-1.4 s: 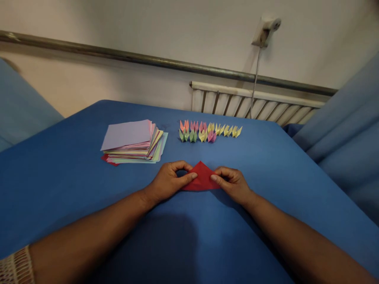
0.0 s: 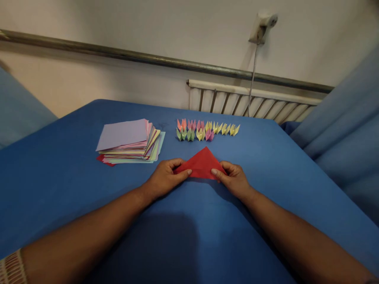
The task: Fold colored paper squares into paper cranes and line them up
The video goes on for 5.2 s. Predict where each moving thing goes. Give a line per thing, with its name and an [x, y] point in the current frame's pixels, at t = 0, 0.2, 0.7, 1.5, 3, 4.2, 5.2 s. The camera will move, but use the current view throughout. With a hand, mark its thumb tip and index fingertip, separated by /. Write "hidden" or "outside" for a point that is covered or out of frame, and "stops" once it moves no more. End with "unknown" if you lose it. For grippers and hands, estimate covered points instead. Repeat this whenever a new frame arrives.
red folded paper triangle: [203, 166] [203, 167] [212, 176] [210, 179] [201, 175] [203, 166] [206, 172]
left hand: [193, 172]/[190, 174] [193, 170]/[190, 173] [195, 173]/[191, 175] [190, 165]/[193, 166] [194, 171]/[191, 173] [181, 159]/[183, 152] [200, 199]/[208, 185]
right hand: [211, 171]/[217, 178] [211, 174]/[213, 177] [216, 164]/[220, 169] [217, 163]/[217, 171] [208, 173]/[213, 179] [216, 164]/[216, 167] [225, 170]/[219, 169]

